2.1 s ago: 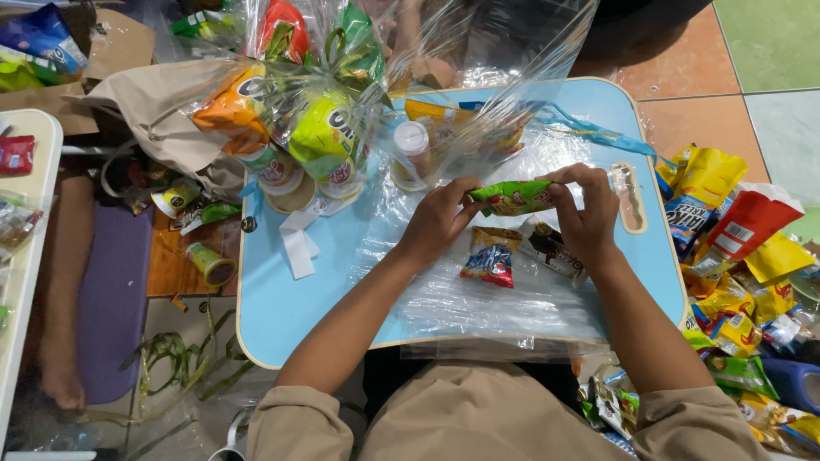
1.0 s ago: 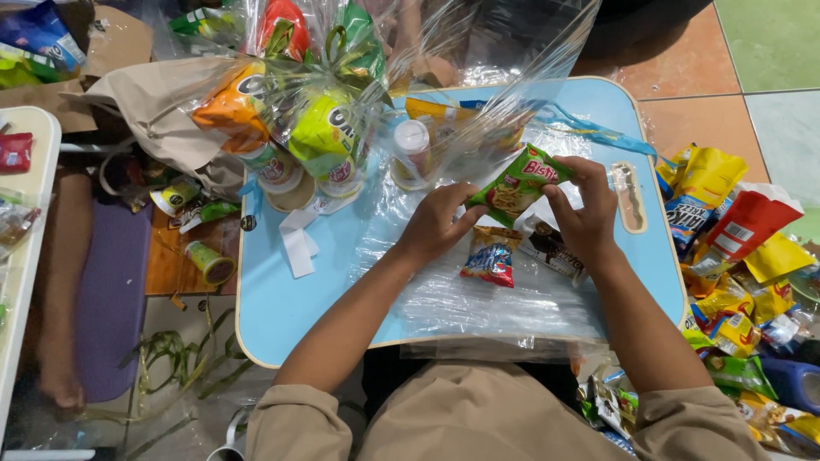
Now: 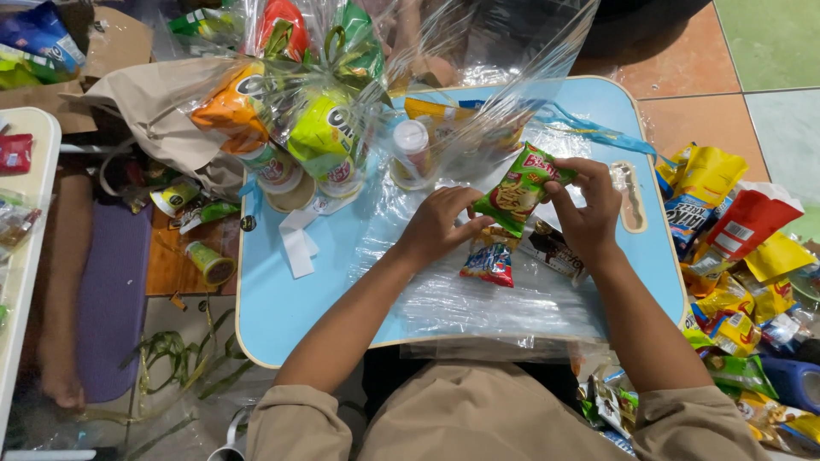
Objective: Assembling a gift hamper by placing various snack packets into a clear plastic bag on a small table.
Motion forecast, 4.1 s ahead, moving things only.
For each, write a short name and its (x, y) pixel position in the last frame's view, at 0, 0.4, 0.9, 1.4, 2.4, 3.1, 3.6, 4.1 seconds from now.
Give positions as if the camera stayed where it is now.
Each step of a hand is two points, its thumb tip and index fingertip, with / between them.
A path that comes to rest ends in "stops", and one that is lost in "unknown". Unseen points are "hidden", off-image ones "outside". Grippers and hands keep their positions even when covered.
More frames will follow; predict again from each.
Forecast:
green Bistik snack packet: (521, 190) (519, 190) (521, 192) (518, 191) (631, 140) (702, 6) (553, 47) (457, 74)
left hand: (495, 222)/(485, 205) (489, 215)/(482, 204) (489, 213)/(484, 209) (495, 222)/(485, 206) (497, 230)/(500, 215) (511, 225)/(517, 216) (435, 170)/(363, 141) (423, 162)/(362, 136)
right hand: (546, 180)/(559, 159) (542, 180)/(553, 163) (545, 188)/(558, 156) (543, 186)/(556, 163) (666, 143)/(679, 128) (767, 32)/(752, 1) unknown

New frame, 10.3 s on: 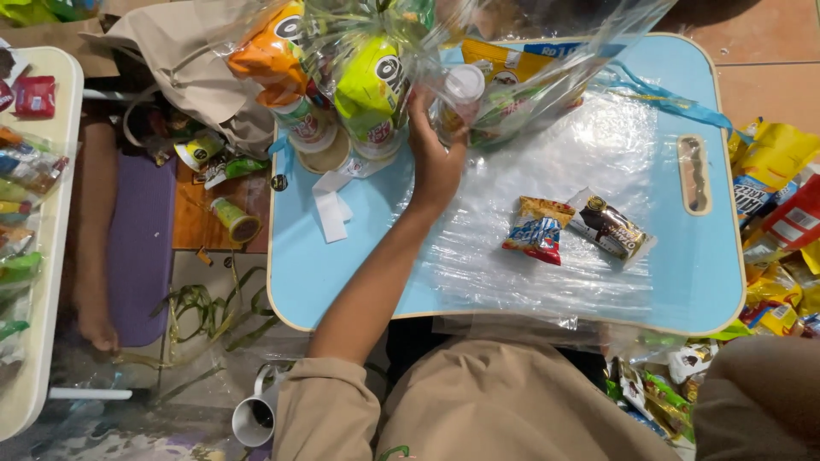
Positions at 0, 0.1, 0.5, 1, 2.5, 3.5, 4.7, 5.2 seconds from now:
red, blue and gold cookie packet: (538, 229) (538, 229) (530, 232) (560, 176) (532, 181) (536, 175) (536, 180) (537, 188)
left hand: (462, 133)/(423, 88) (463, 134)/(413, 86) (481, 147)/(436, 121) (532, 204)/(529, 173) (530, 194)/(526, 154) (523, 189)/(523, 155) (535, 197)/(528, 188) (532, 196)/(528, 193)

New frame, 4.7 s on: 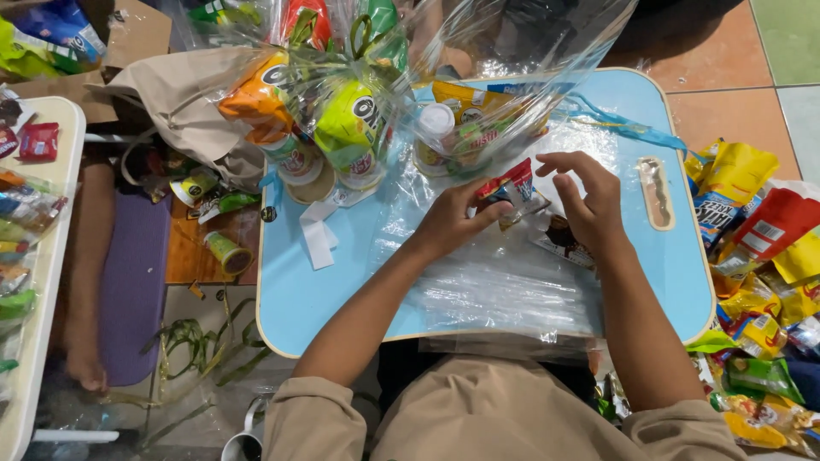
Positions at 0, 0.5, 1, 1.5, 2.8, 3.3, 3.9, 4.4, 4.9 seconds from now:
red, blue and gold cookie packet: (511, 193) (514, 201) (514, 205) (511, 207) (515, 211) (512, 199) (530, 188) (512, 188) (500, 191)
left hand: (511, 210)/(506, 202) (509, 209)/(506, 206) (509, 211)/(510, 200) (511, 216)/(510, 204) (510, 212)/(513, 197) (504, 207)/(508, 186) (513, 213)/(507, 192) (499, 199)/(508, 184) (515, 215)/(508, 159)
right hand: (557, 176)/(540, 156) (524, 197)/(528, 179) (524, 189)/(529, 185) (534, 189)/(532, 197) (541, 181)/(533, 196) (529, 193)/(537, 192) (541, 186)/(550, 181) (529, 189)/(529, 175) (520, 192)/(517, 169)

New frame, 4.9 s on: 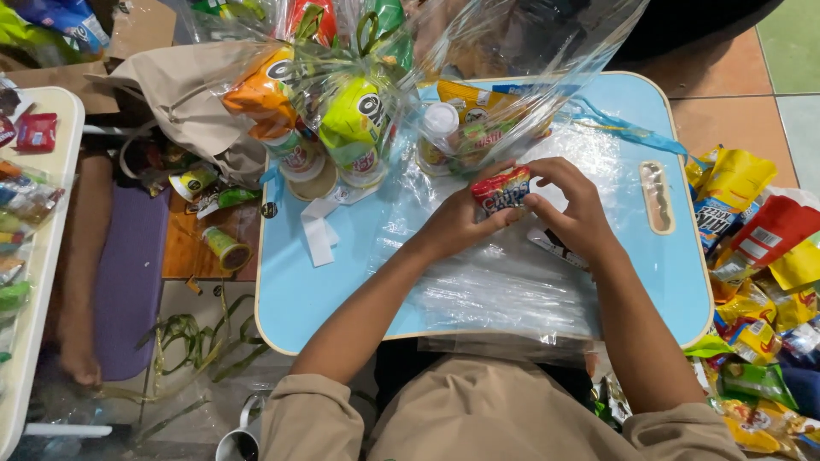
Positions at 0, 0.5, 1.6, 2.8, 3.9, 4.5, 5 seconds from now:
red, blue and gold cookie packet: (504, 192) (513, 185) (515, 188) (523, 188) (523, 193) (531, 186) (528, 197)
left hand: (519, 217)/(512, 161) (512, 208)/(502, 168) (507, 211)/(509, 173) (512, 221)/(510, 184) (512, 221)/(494, 222) stops
right hand: (524, 193)/(521, 171) (535, 185)/(528, 168) (536, 184)/(541, 173) (548, 173)/(551, 168) (539, 181)/(540, 175) (550, 173)/(555, 167) (542, 185)/(543, 175)

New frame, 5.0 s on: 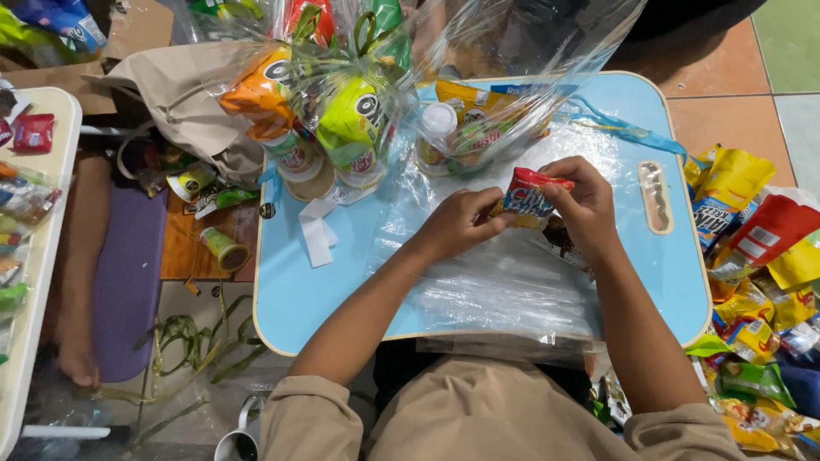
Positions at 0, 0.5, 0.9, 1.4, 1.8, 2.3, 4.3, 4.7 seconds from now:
red, blue and gold cookie packet: (529, 197) (525, 197) (525, 203) (524, 209) (528, 203) (529, 201) (544, 94) (543, 97)
left hand: (512, 222)/(496, 219) (516, 220)/(499, 221) (519, 226)/(496, 225) (517, 224)/(499, 225) (520, 229)/(505, 220) (515, 219)/(513, 210) (526, 224)/(540, 184) (531, 227)/(539, 184)
right hand: (543, 185)/(544, 175) (542, 186)/(549, 176) (537, 187)/(546, 179) (537, 189)/(537, 181) (543, 184)/(551, 177) (546, 180)/(554, 175) (530, 108)/(514, 95) (526, 103)/(515, 96)

